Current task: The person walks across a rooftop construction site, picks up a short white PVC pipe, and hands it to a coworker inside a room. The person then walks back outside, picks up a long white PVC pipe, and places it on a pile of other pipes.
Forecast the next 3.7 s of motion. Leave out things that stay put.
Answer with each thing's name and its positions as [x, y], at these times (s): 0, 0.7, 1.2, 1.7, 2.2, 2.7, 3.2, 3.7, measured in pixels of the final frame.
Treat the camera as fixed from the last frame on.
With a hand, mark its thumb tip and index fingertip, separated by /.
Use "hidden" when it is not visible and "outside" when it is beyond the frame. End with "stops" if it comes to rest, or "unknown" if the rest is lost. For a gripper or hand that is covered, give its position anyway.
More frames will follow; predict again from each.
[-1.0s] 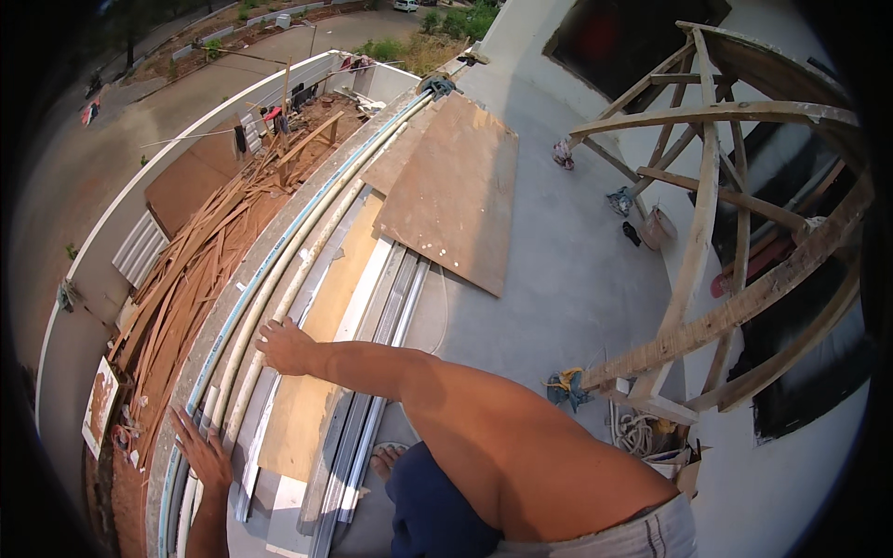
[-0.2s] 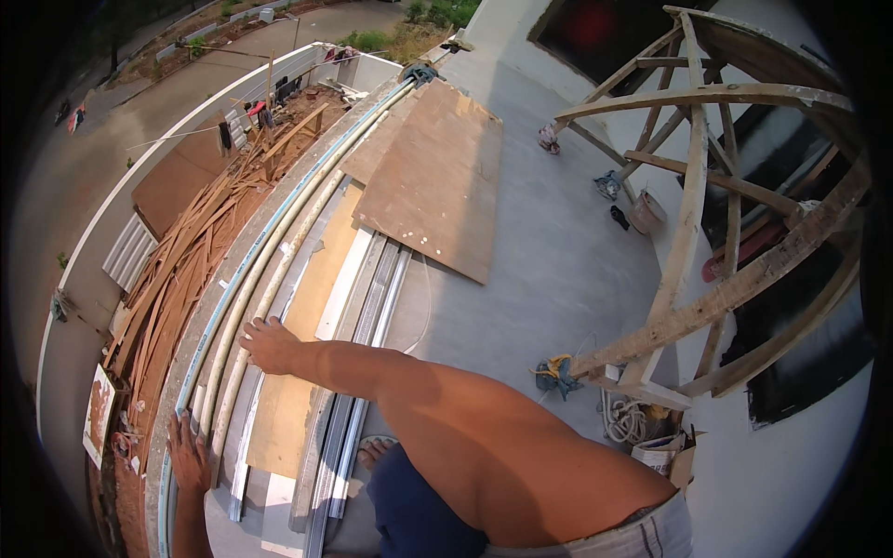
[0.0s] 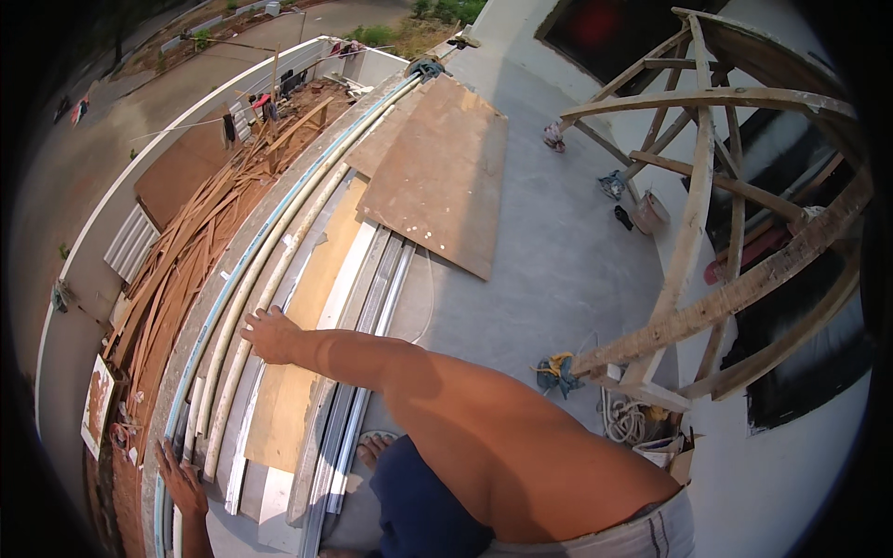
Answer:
long white PVC pipe: [280, 268] [248, 335] stops
left hand: [184, 461]/[166, 441] [187, 481]/[168, 462] [189, 489]/[171, 472] [204, 516]/[185, 496] [199, 517]/[196, 516] outside [312, 535]/[330, 540] outside
right hand: [258, 355]/[249, 333] [233, 339]/[227, 315] [233, 360]/[236, 344] [244, 414]/[232, 399] [249, 433]/[244, 420] [413, 504]/[413, 483] [374, 516]/[368, 496] [428, 446]/[428, 446]

